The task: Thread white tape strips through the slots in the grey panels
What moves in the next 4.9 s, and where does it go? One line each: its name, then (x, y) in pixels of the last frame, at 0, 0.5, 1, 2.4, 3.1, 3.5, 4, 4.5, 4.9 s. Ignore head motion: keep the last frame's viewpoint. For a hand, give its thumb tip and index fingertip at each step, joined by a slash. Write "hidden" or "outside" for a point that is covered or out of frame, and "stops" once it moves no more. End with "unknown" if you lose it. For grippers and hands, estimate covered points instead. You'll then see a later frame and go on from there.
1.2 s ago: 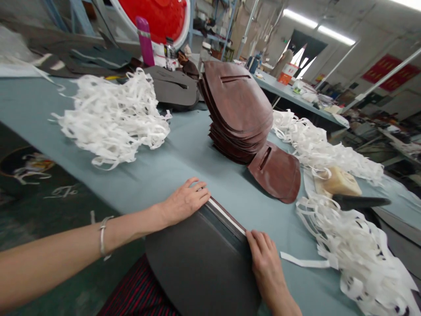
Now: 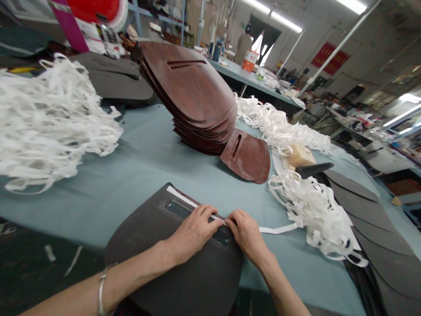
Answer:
grey slotted leather panel: (176, 256) (173, 255) (174, 254) (178, 257) (174, 252) (176, 239) (184, 236) stops
wide white tape strip: (196, 205) (189, 201) (191, 201) (206, 214) (197, 205) (198, 200) (205, 200) stops
left hand: (213, 227)/(222, 223) (211, 226)/(216, 222) (209, 226)/(221, 215) (181, 200)/(193, 192) (174, 192)/(181, 188) (149, 183)/(160, 179) (34, 163)/(31, 144) (78, 173)/(80, 148) (85, 174)/(94, 152)
right hand: (227, 220)/(229, 225) (224, 215)/(222, 221) (227, 221)/(223, 225) (226, 225)/(225, 229) (209, 224)/(207, 215) (218, 212)/(220, 211) (84, 150)/(69, 143) (132, 186)/(131, 193) (119, 180)/(132, 170)

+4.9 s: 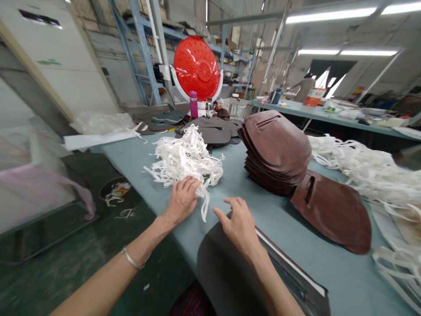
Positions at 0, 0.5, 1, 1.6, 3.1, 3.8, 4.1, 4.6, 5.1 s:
grey slotted leather panel: (253, 276) (253, 276) (253, 276) (253, 276) (253, 276) (253, 276) (257, 291) (248, 273) (250, 272)
wide white tape strip: (280, 254) (280, 254) (280, 254) (280, 254) (280, 254) (280, 254) (277, 245) (268, 235) (278, 248)
narrow white tape strip: hidden (211, 198) (249, 260) (269, 277) (270, 262) (265, 257) (260, 250) (256, 239) (244, 230)
left hand: (195, 196)/(203, 182) (185, 190)/(190, 180) (246, 234)/(249, 226) (244, 249)/(242, 255) (238, 239)/(243, 234) (247, 263)/(270, 260) (238, 230)/(238, 212) (239, 214)/(235, 198) (232, 225)/(233, 219)
right hand: (217, 207)/(223, 200) (232, 202)/(229, 207) (250, 238)/(242, 240) (302, 303)/(297, 311) (313, 305)/outside (307, 300)/(295, 284) (274, 265)/(273, 273) (276, 270)/(278, 273) (251, 233)/(247, 233)

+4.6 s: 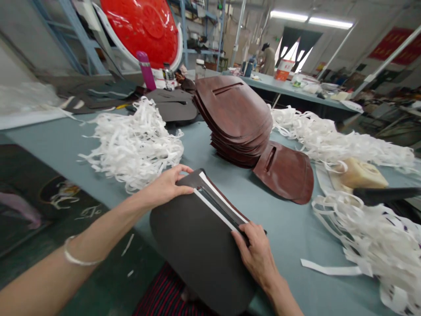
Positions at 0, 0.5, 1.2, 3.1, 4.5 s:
grey slotted leather panel: (207, 241) (212, 239) (208, 250) (220, 224) (202, 228)
wide white tape strip: (227, 205) (239, 214) (235, 210) (236, 252) (206, 251)
narrow white tape strip: (216, 211) (211, 206) (224, 219) (227, 231) (214, 230)
left hand: (197, 190)/(195, 175) (195, 202)/(196, 197) (197, 205)/(206, 201) (212, 206)/(219, 200) (146, 172)/(155, 166)
right hand: (235, 232)/(237, 234) (215, 206)/(212, 207) (240, 246)/(233, 235) unknown

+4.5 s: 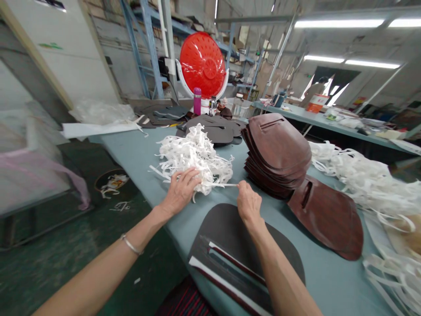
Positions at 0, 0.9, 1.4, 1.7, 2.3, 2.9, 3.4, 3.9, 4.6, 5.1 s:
narrow white tape strip: (224, 185) (215, 195) (218, 195) (218, 201) (233, 184) (258, 203) (264, 234) (249, 259) (245, 262) (245, 261)
left hand: (193, 187)/(201, 183) (209, 188)/(212, 188) (181, 168)/(181, 169) (181, 170)/(181, 168) (185, 183)/(195, 177) (238, 194)/(239, 183) (253, 226)/(246, 230) (228, 238)/(221, 241) (214, 231)/(212, 234) (213, 230)/(212, 233)
right hand: (239, 188)/(238, 190) (224, 199)/(222, 208) (232, 202)/(229, 208) (228, 203)/(226, 212) (242, 185)/(236, 184) (263, 202)/(256, 203) (277, 243)/(270, 247) (272, 273)/(270, 279) (278, 292)/(278, 303) (280, 290)/(280, 306)

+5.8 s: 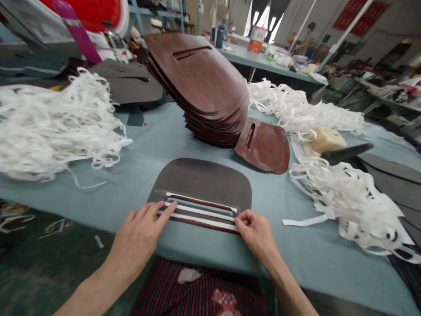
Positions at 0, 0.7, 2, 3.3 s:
wide white tape strip: (201, 220) (201, 220) (223, 227) (198, 214)
narrow white tape strip: (203, 212) (191, 203) (214, 214) (198, 208)
left hand: (153, 221)/(175, 204) (178, 210)/(186, 193) (168, 202)/(175, 186) (169, 203)/(180, 192)
right hand: (238, 219)/(238, 227) (218, 216)/(210, 211) (179, 195)/(174, 192) (225, 230)/(216, 220)

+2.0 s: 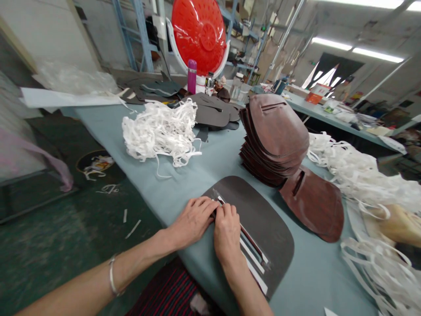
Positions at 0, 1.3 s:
wide white tape strip: (253, 272) (229, 242)
narrow white tape strip: (250, 253) (235, 237)
right hand: (220, 215)/(216, 210) (257, 279)/(248, 261)

